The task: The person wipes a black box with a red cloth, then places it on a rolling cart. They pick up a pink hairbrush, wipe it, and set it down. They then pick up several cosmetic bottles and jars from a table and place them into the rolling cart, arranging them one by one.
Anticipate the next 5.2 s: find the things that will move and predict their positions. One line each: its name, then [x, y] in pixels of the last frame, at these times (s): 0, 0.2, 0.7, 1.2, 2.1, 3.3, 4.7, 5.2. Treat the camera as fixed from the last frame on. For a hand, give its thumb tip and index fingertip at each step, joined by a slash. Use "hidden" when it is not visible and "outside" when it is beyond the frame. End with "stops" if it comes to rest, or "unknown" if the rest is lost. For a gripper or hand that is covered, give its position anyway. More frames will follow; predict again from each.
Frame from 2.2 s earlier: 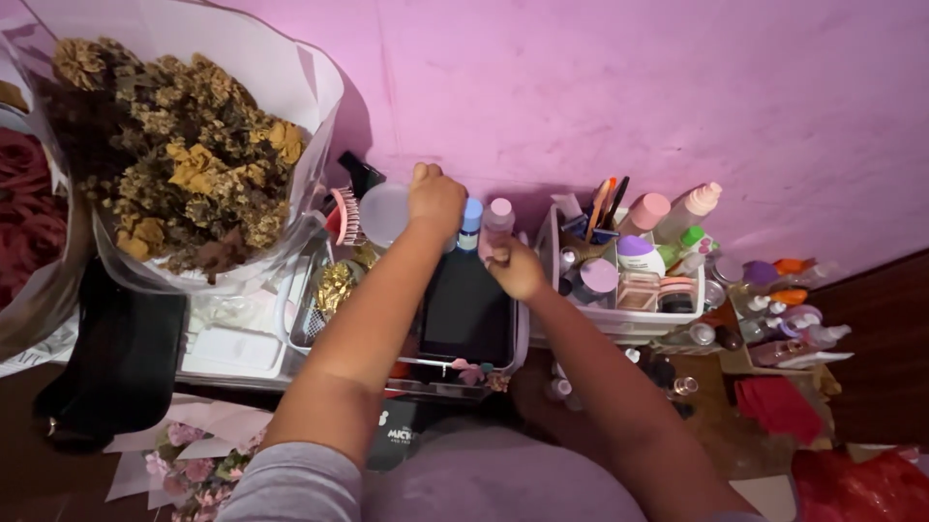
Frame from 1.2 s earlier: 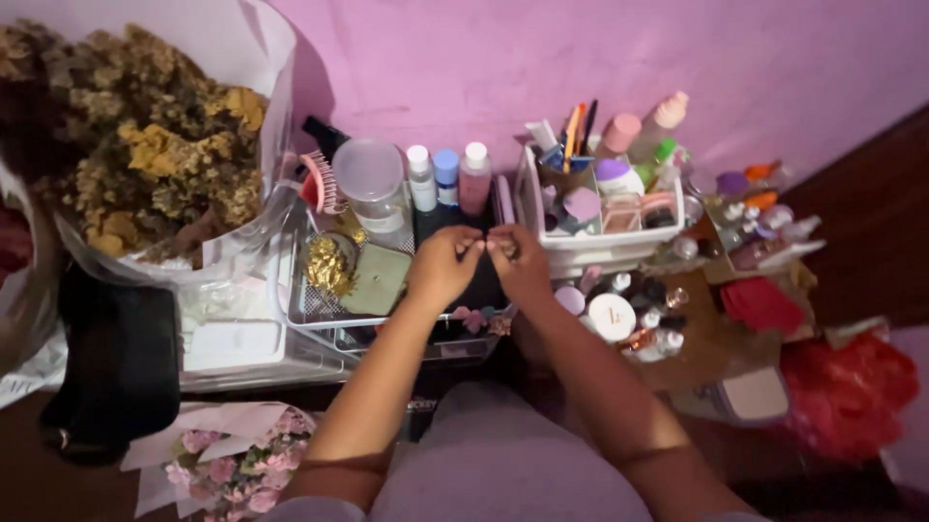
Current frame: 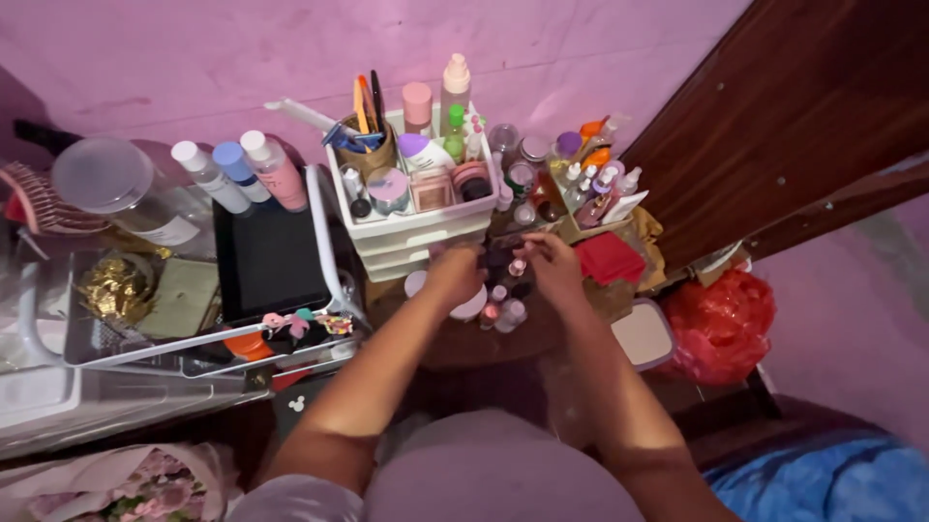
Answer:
black bottle: [495, 262] [497, 257] [492, 257] [449, 245] [239, 251] [276, 224] [284, 201] [284, 201]
left hand: [482, 274]/[478, 259] [489, 269]/[484, 253] [491, 264]/[483, 248] [435, 239]/[428, 219] [252, 284]/[227, 254] [291, 240]/[264, 225] [375, 302]/[371, 282] [483, 299]/[487, 286]
right hand: [523, 246]/[519, 235] [510, 258]/[511, 243] [514, 254]/[515, 239] [444, 292]/[450, 245] [260, 305]/[273, 262] [284, 255]/[272, 212] [418, 295]/[419, 279] [524, 275]/[523, 264]

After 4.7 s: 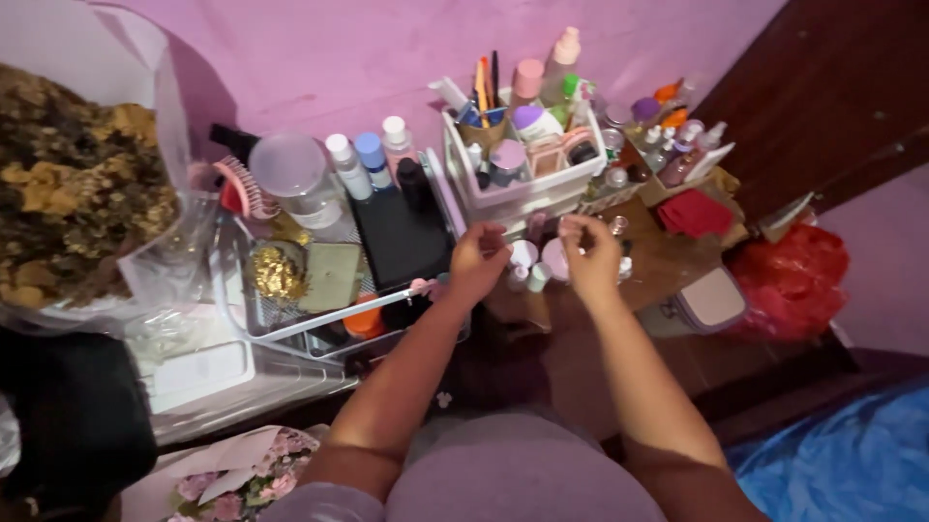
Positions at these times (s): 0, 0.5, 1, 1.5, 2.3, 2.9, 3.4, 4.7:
small clear spray bottle: [623, 268] [623, 268] [623, 268] [637, 236] [543, 224] [421, 225] [384, 214] [388, 190]
left hand: [508, 251]/[503, 233] [609, 242]/[610, 231] [605, 247]/[604, 238] [633, 220]/[632, 218] [547, 201]/[530, 190] [442, 231]/[410, 204] [405, 216]/[377, 196] [396, 206]/[369, 184]
right hand: [562, 236]/[564, 219] [655, 214]/[654, 203] [643, 230]/[641, 218] [647, 242]/[633, 213] [525, 260]/[526, 228] [429, 259]/[440, 216] [423, 234]/[431, 206] [426, 201]/[425, 182]

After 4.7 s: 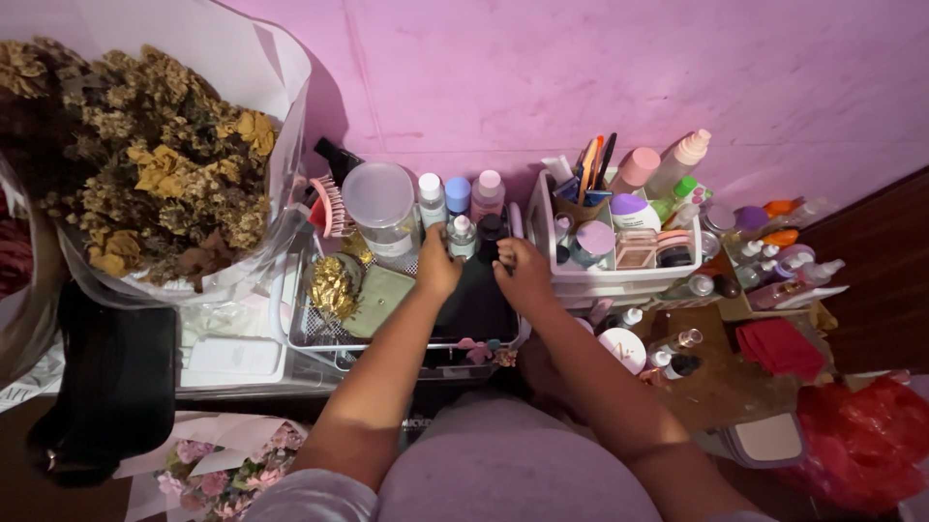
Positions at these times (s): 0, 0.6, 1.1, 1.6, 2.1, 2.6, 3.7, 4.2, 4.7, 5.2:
small clear spray bottle: [462, 239] [448, 226] stops
small orange bottle with copper cap: [653, 374] [653, 374] [653, 374] [653, 374] [653, 374] [646, 363] [618, 332] [517, 278] [414, 245] hidden
left hand: [464, 256]/[445, 226] [456, 284]/[430, 251] [504, 312]/[504, 303] [596, 337]/[595, 323] [636, 366]/[625, 329] [637, 370]/[635, 350] [628, 347]/[602, 311] [534, 292]/[508, 260] [423, 259]/[407, 235] [413, 251]/[407, 220]
right hand: [496, 263]/[501, 244] [491, 276]/[498, 264] [543, 326]/[552, 315] [670, 357]/[677, 342] [694, 344]/[696, 332] [662, 360]/[663, 346] [609, 365]/[609, 336] [518, 308]/[522, 277] [448, 287]/[440, 269] [450, 280]/[445, 265]

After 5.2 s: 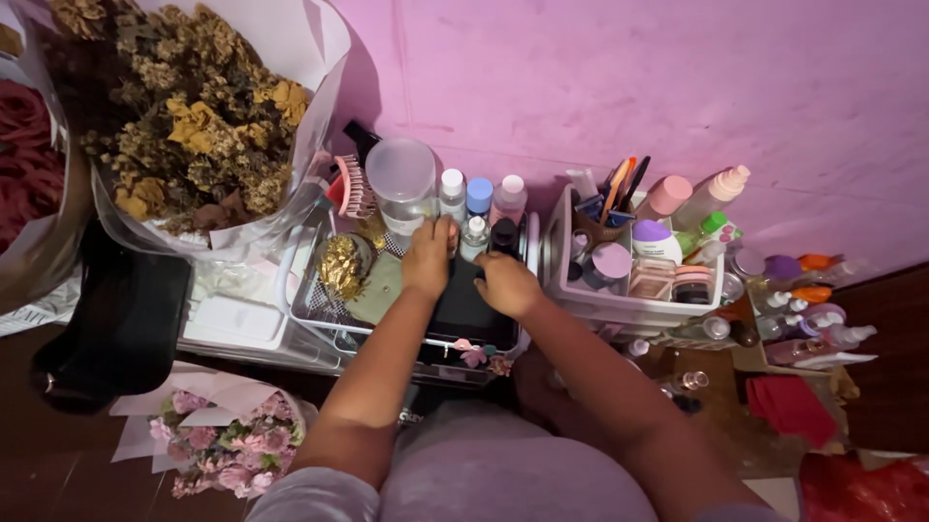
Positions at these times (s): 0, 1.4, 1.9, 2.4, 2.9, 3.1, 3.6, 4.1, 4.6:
glass bottle with rose-gold cap: [688, 383] [688, 383] [688, 383] [688, 383] [688, 383] [688, 383] [690, 357] [675, 330] [534, 293]
left hand: [447, 248]/[446, 215] [480, 265]/[470, 251] [573, 279]/[573, 284] [635, 367]/[639, 347] [651, 375]/[658, 345] [686, 377]/[698, 349] [699, 365]/[692, 353] [714, 331]/[705, 313] [545, 289]/[542, 277]
right hand: [479, 282]/[476, 267] [489, 259]/[495, 252] [610, 282]/[624, 267] [696, 357]/[696, 357] [704, 378]/[709, 362] [707, 383]/[714, 362] [718, 385]/[737, 359] [664, 374]/[676, 342] [532, 346]/[537, 307]

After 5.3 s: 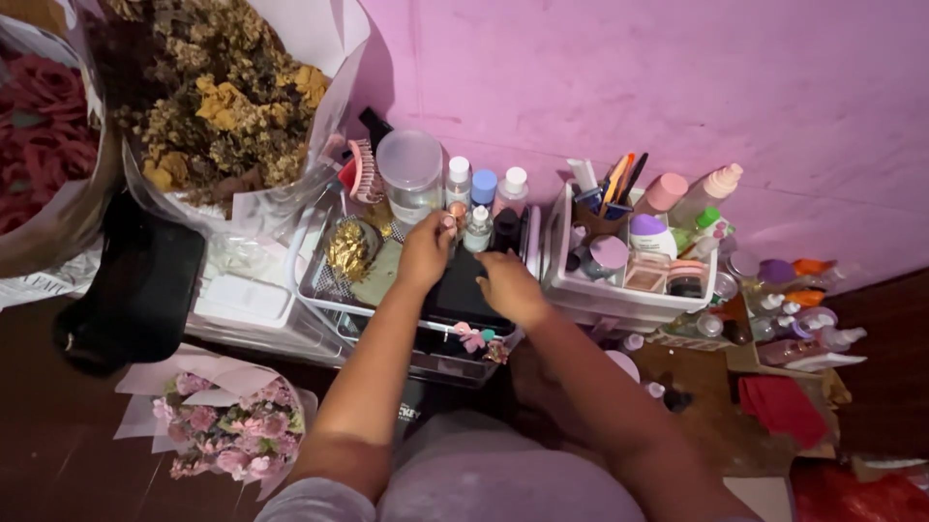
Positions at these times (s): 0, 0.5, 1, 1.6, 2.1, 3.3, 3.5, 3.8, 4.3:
round white jar with gold logo: [621, 367] [621, 367] [621, 367] [621, 367] [628, 372] [628, 368] [633, 369] [662, 375] [634, 328]
left hand: [456, 232]/[452, 221] [458, 232]/[449, 208] [525, 267]/[523, 253] [626, 364]/[630, 352] [604, 364]/[615, 350] [625, 392]/[629, 354] [633, 395]/[630, 353] [657, 412]/[661, 350] [645, 370]/[652, 293]
right hand: [479, 282]/[476, 258] [479, 277]/[476, 263] [533, 283]/[536, 270] [674, 377]/[678, 365] [645, 380]/[657, 364] [635, 394]/[646, 374] [653, 391]/[662, 376] [698, 378]/[691, 373] [675, 317]/[640, 304]

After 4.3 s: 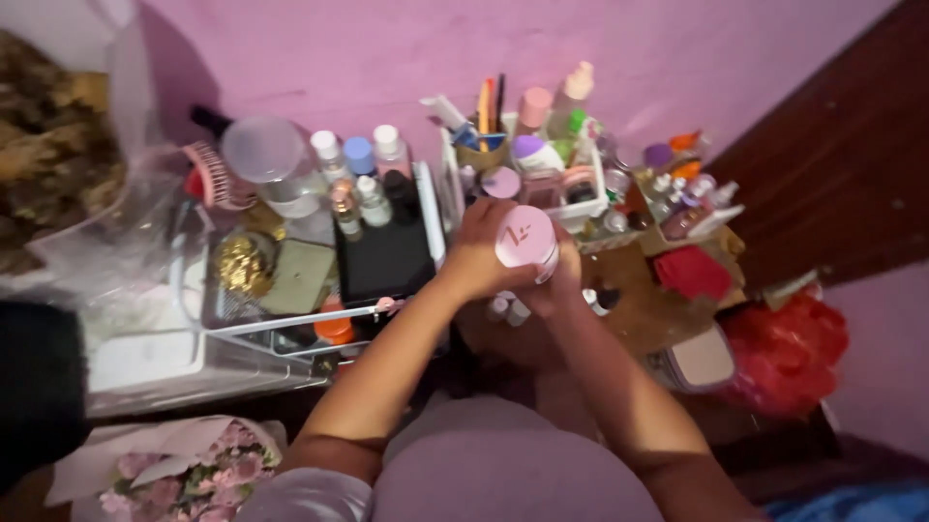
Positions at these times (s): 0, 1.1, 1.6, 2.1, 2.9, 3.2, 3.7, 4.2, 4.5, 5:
round white jar with gold logo: [525, 242] [398, 261] [398, 263] [387, 269] stops
small bottle with mint green cap: [518, 312] [518, 312] [518, 312] [518, 312] [510, 309] [509, 304] [486, 263] [345, 266] [333, 268] [349, 264]
left hand: [538, 275]/[520, 203] [408, 288]/[380, 245] [412, 286]/[374, 244] [439, 257]/[428, 233] [509, 318]/[504, 294] [518, 314]/[508, 293] [508, 275]/[485, 255] [357, 276]/[334, 260] [340, 280]/[318, 264] [349, 281]/[338, 252]
right hand: [559, 219]/[527, 219] [414, 261]/[405, 237] [414, 267]/[403, 239] [454, 260]/[452, 241] [531, 299]/[523, 281] [528, 305]/[515, 277] [495, 296]/[490, 267] [400, 296]/[388, 267] [383, 297]/[371, 272] [377, 291]/[370, 268]

